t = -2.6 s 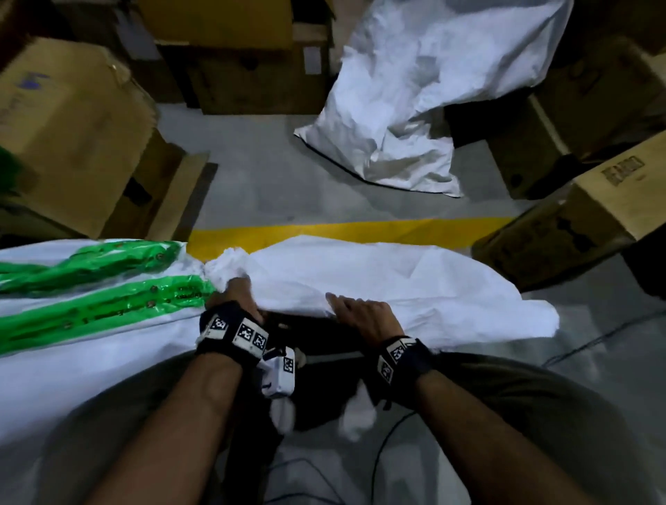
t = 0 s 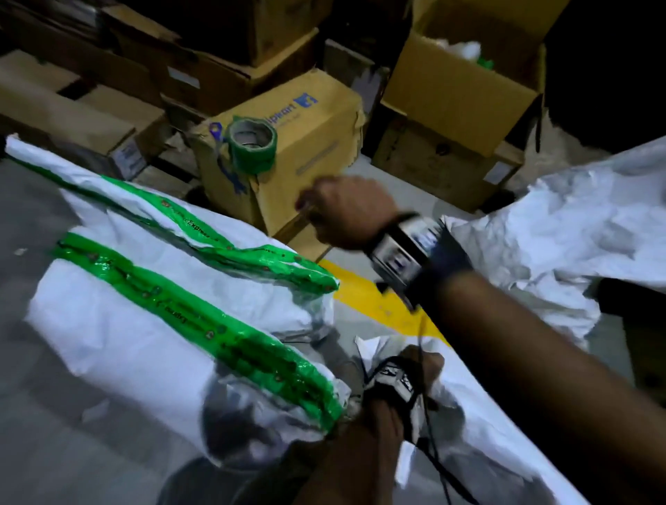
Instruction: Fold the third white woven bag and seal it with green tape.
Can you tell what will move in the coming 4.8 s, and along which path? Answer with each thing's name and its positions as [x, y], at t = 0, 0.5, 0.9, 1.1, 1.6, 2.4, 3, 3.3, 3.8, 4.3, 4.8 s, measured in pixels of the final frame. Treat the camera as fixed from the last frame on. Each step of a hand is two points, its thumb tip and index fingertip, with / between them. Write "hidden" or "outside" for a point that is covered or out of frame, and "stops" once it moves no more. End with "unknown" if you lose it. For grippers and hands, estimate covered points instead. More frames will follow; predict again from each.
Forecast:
white woven bag: hidden hidden hidden [510, 456] [594, 498] [553, 500] outside [570, 503] [572, 504] outside outside
green tape roll: [251, 145] [323, 205] [393, 262] [520, 382] [505, 427] [527, 423] [479, 387] [464, 400] [453, 400] [488, 436] [461, 453]

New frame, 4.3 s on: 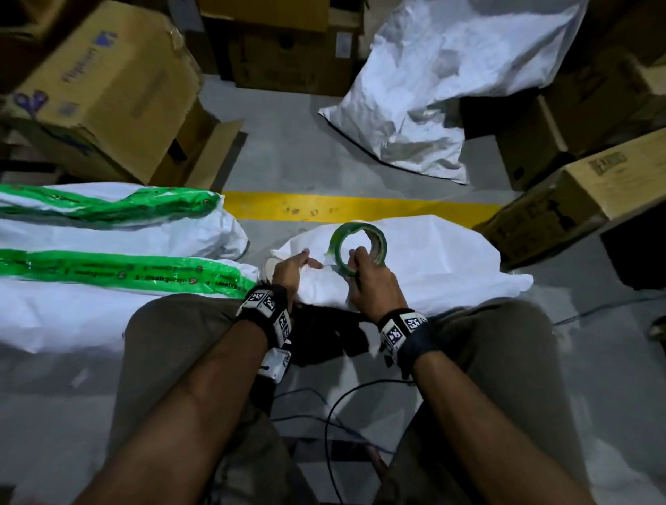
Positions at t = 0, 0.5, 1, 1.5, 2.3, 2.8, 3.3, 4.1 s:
green tape roll: [358, 249] [344, 268] [347, 269] [339, 228] [325, 255] [339, 268] [332, 283] [367, 301]
left hand: [308, 254]/[322, 271] [317, 267]/[311, 275] [314, 276]/[318, 276] [291, 258]/[297, 281] [306, 257]/[306, 270] [297, 270]/[298, 270] [313, 276]/[295, 284] [302, 277]/[295, 290]
right hand: [353, 280]/[351, 265] [335, 299]/[337, 288] [348, 279]/[356, 258] [344, 248]/[352, 219] [330, 266]/[335, 236] [343, 267]/[342, 249] [340, 297]/[331, 263] [374, 316]/[372, 275]

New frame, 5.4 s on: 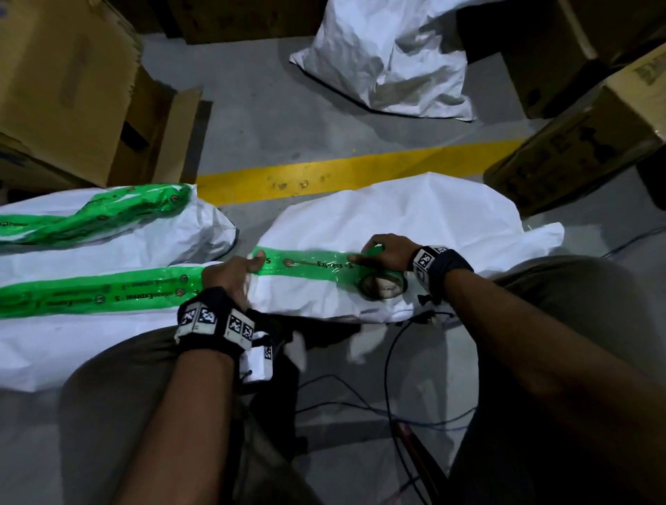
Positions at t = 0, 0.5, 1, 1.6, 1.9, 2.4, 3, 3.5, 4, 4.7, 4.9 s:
white woven bag: [406, 234] [404, 235] [406, 239] [402, 236] [419, 241] [415, 268] [407, 290] [360, 265] [353, 265] [342, 264] [350, 263]
green tape roll: [383, 276] [351, 267] [356, 267] [338, 244] [387, 233] [481, 220] [451, 239] [351, 235] [321, 244] [343, 288] [336, 293]
left hand: [268, 250]/[260, 268] [236, 209]/[242, 219] [343, 274]/[342, 293] [279, 242]/[277, 268] [333, 207]/[316, 220] [387, 125]/[389, 149] [406, 184]/[384, 191] [314, 194]/[304, 200] [318, 202]/[295, 205] [305, 204]/[272, 216] [304, 221]/[293, 224]
right hand: [350, 260]/[366, 260] [351, 291]/[369, 251] [348, 285]/[358, 255] [339, 259]/[338, 217] [382, 246]/[399, 201] [466, 239]/[533, 179] [437, 258]/[469, 206] [345, 257]/[370, 218] [315, 266]/[345, 222] [337, 304]/[326, 265] [335, 317]/[321, 266]

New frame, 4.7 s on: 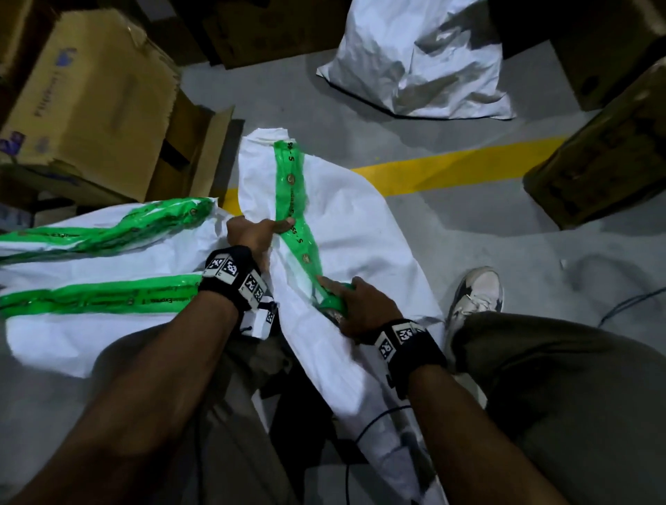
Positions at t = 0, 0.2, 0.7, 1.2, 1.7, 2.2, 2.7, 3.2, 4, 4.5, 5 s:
white woven bag: [338, 276] [344, 276] [335, 267] [337, 257] [340, 245] [343, 269] [344, 281] [342, 296] [345, 298] [341, 274] [336, 271]
green tape roll: [337, 301] [331, 306] [329, 294] [325, 286] [329, 280] [343, 343] [333, 342] [353, 339] [340, 352] [331, 314] [372, 407]
left hand: [297, 216]/[270, 227] [296, 233]/[286, 235] [295, 269]/[279, 271] [302, 292]/[296, 287] [313, 253]/[289, 258] [316, 270]/[306, 265] [303, 317]/[293, 330] [324, 326]/[324, 328] [330, 303]/[310, 322] [313, 285]/[283, 285] [317, 286]/[304, 289]
right hand: [329, 317]/[321, 277] [329, 331]/[318, 278] [316, 301]/[331, 273] [325, 301]/[338, 255] [324, 298]/[343, 252] [328, 363]/[329, 298] [326, 352]/[341, 321] [350, 363]/[372, 318] [336, 360]/[340, 305] [319, 332]/[335, 296] [357, 391]/[343, 331]

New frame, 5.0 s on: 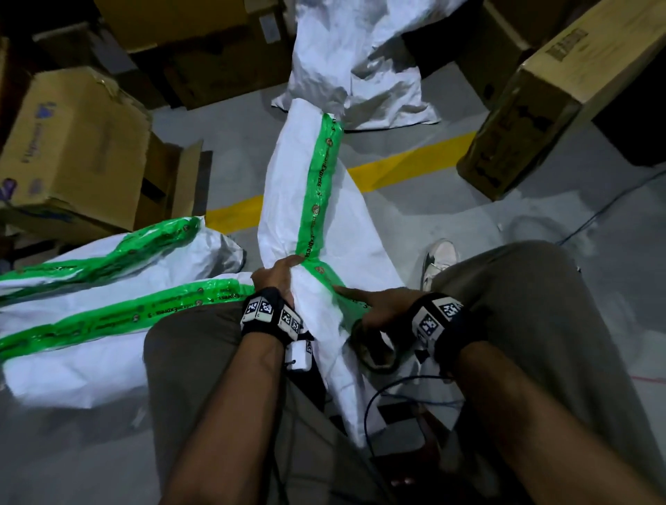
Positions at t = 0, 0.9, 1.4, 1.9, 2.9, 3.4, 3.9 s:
white woven bag: [325, 245] [337, 252] [342, 254] [340, 260] [350, 257] [348, 250] [352, 246]
green tape roll: [373, 338] [378, 331] [370, 342] [386, 390] [377, 370] [392, 358] [392, 359]
left hand: [312, 257]/[300, 265] [338, 297]/[334, 297] [347, 304]/[338, 309] [336, 284]/[337, 295] [360, 309]/[339, 296] [353, 297]/[367, 287] [314, 196]/[267, 208]
right hand: [359, 328]/[339, 288] [371, 325]/[377, 295] [360, 354]/[367, 314] [371, 380]/[350, 325] [377, 364]/[373, 302] [366, 381]/[373, 310] [390, 387]/[351, 334]

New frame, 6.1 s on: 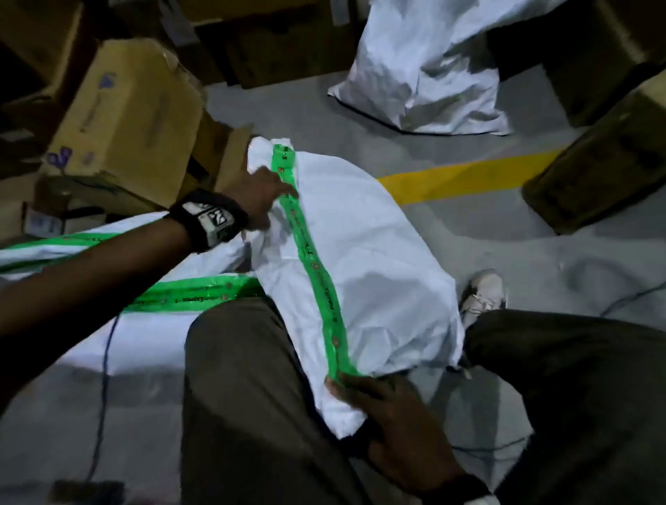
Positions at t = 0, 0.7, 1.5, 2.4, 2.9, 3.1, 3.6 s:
white woven bag: hidden [402, 269] [399, 242] [396, 259] [388, 258] [399, 260] [422, 258]
green tape roll: hidden [522, 338] [463, 339] [400, 359] [446, 318] [445, 305] [436, 282]

